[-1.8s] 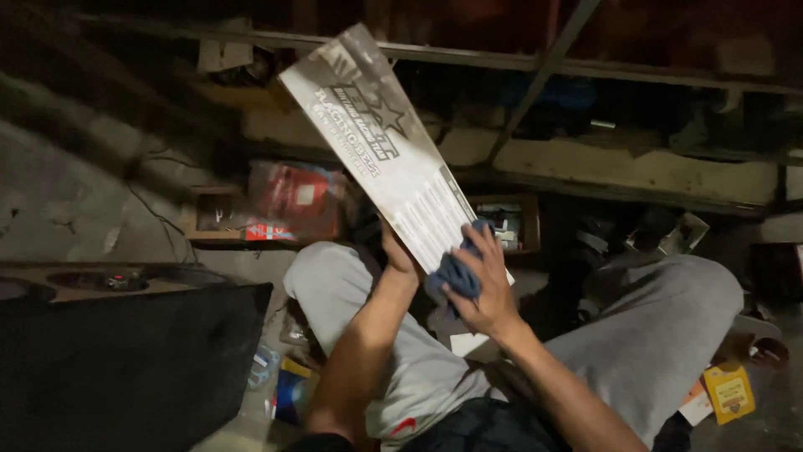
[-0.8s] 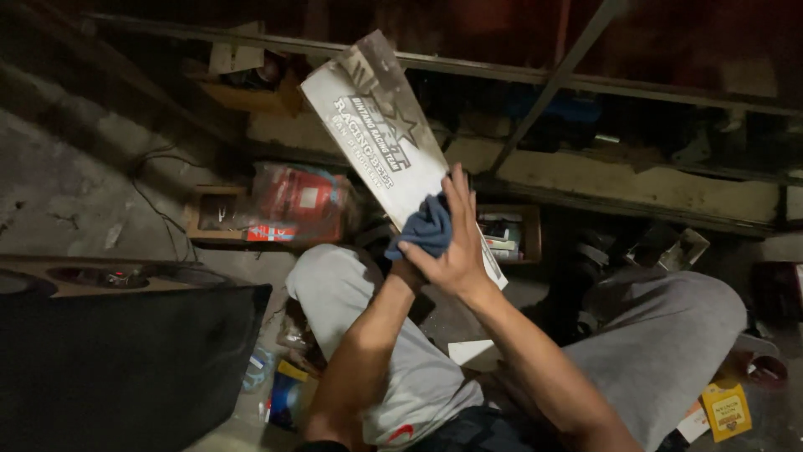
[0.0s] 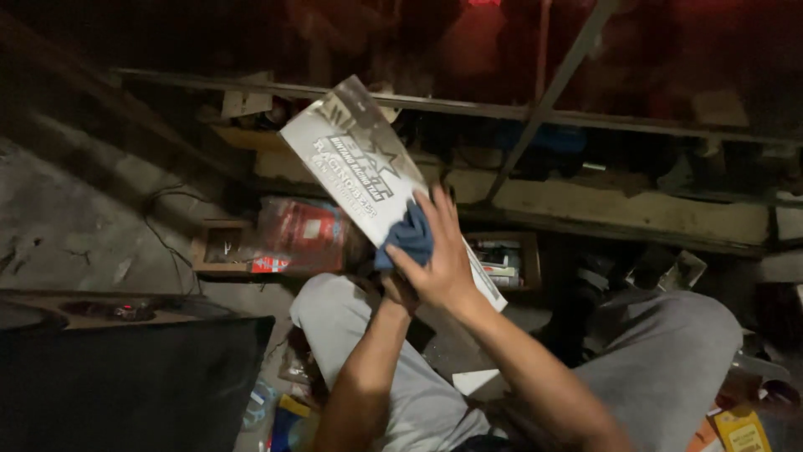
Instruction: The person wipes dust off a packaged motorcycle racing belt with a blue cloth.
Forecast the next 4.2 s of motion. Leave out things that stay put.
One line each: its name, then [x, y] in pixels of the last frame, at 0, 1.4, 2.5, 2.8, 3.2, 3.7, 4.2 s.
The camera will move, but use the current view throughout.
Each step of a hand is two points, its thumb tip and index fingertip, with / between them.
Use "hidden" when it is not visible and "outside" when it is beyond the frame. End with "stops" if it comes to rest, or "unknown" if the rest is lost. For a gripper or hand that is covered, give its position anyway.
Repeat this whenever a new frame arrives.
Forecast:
packaged racing belt: [395, 211] [435, 237] [378, 207] [392, 213] [381, 213] [380, 217] [422, 235]
blue cloth: [408, 239] [391, 129] [469, 310] [481, 304] [502, 304] [500, 333] [558, 339]
left hand: [384, 241]/[411, 211] [414, 255]/[437, 248] [367, 234]/[395, 207] [377, 232]/[408, 209] [366, 237]/[396, 209] [355, 251]/[393, 206] [394, 220]/[408, 202]
right hand: [394, 249]/[424, 190] [374, 126]/[392, 91] [453, 323]/[456, 285] [470, 308]/[477, 275] [494, 298]/[498, 276] [496, 319]/[488, 305] [524, 344]/[534, 322]

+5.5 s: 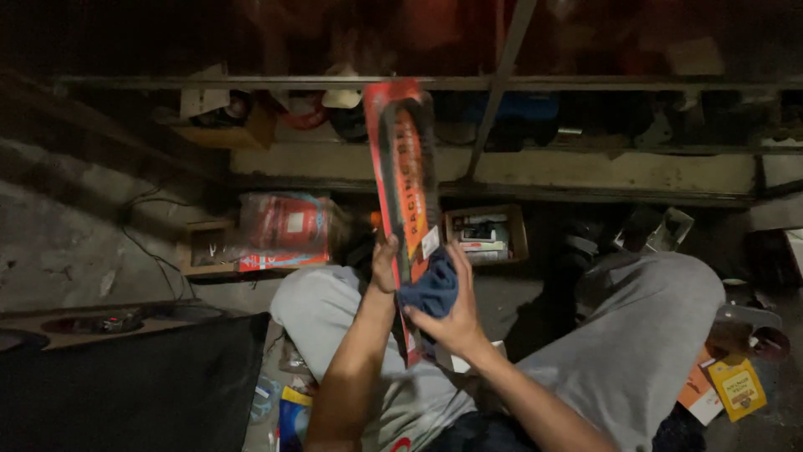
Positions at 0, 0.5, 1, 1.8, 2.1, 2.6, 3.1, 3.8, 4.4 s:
packaged racing belt: [409, 216] [429, 226] [449, 229] [470, 239] [462, 248] [446, 242] [402, 204] [355, 200] [335, 191]
blue cloth: [432, 286] [449, 298] [486, 232] [540, 157] [533, 131] [512, 142] [469, 192] [460, 272] [466, 332]
left hand: [396, 238]/[414, 208] [414, 241]/[406, 199] [461, 303]/[448, 223] [473, 305]/[465, 234] [460, 307]/[457, 246] [459, 314]/[448, 247] [431, 281]/[415, 224] [366, 246]/[359, 214] [376, 241]/[347, 209]
right hand: [411, 306]/[450, 247] [427, 323]/[465, 258] [456, 259]/[508, 189] [509, 180]/[539, 95] [504, 135]/[521, 89] [483, 150]/[497, 107] [452, 184]/[451, 171] [447, 276]/[452, 256] [457, 317]/[452, 306]

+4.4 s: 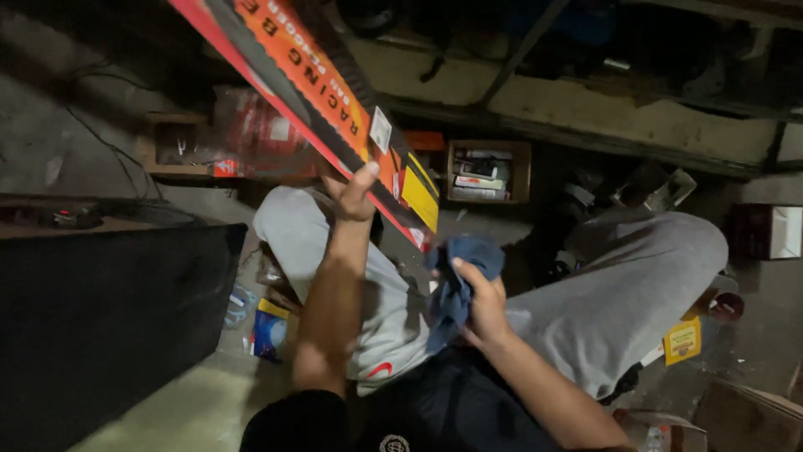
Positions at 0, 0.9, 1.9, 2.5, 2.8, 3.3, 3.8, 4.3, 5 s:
packaged racing belt: [329, 100] [328, 119] [358, 115] [408, 137] [406, 150] [414, 157] [429, 170] [433, 173] [423, 174]
blue cloth: [459, 279] [460, 249] [469, 244] [474, 193] [478, 153] [515, 23] outside [376, 0] [450, 35]
left hand: [373, 169]/[342, 125] [331, 154]/[348, 114] [345, 169]/[379, 103] [380, 198]/[435, 145] [376, 202]/[423, 151] [378, 222]/[430, 145] [388, 232]/[438, 163] [393, 228]/[430, 156] [359, 164]/[419, 129]
right hand: [453, 262]/[448, 250] [448, 255]/[460, 231] [458, 239]/[466, 223] [466, 198]/[470, 169] [466, 157]/[471, 128] [501, 34]/outside outside outside [385, 103]/[373, 76]

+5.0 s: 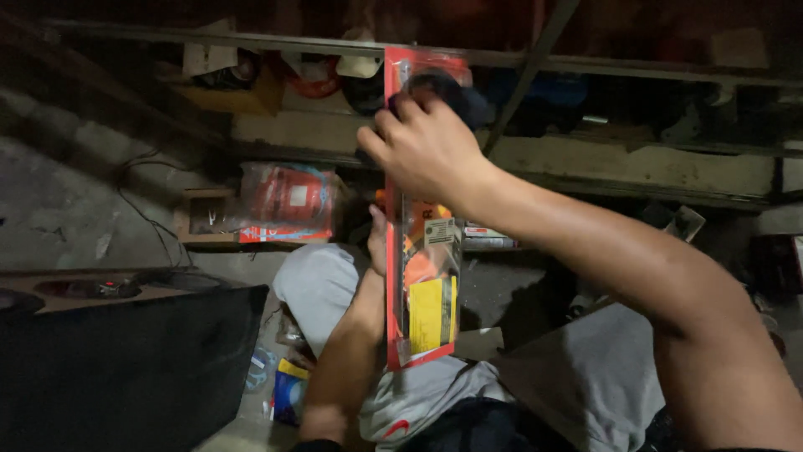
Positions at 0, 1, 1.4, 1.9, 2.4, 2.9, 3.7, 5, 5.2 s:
packaged racing belt: [424, 216] [408, 187] [395, 180] [369, 181] [365, 185] [406, 201] [439, 209] [432, 214] [455, 225]
blue cloth: [439, 100] [433, 324] [465, 301] [449, 310] [473, 313] [426, 264] [451, 194] [502, 313] [504, 321]
left hand: [367, 210]/[419, 177] [371, 211]/[415, 176] [360, 220]/[411, 170] [342, 227]/[394, 161] [342, 221]/[388, 160] [373, 230]/[423, 175] [398, 231]/[445, 213] [401, 220]/[451, 182] [418, 218]/[457, 192]
right hand: [388, 157]/[376, 136] [430, 356]/[407, 334] [464, 310]/[459, 284] [463, 293]/[464, 281] [499, 297]/[481, 284] [419, 286]/[409, 258] [435, 205]/[440, 183] [498, 286]/[484, 277] [488, 320]/[481, 300]

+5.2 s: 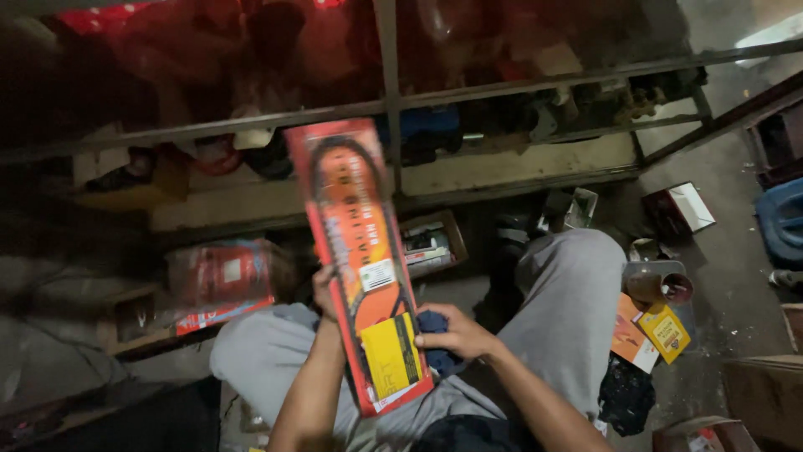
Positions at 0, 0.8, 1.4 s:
packaged racing belt: [364, 266] [455, 266] [459, 272]
left hand: [323, 270]/[357, 235] [433, 307]/[438, 272] [432, 301]/[437, 281]
right hand: [421, 346]/[412, 328] [482, 265]/[449, 252] [465, 302]/[462, 286]

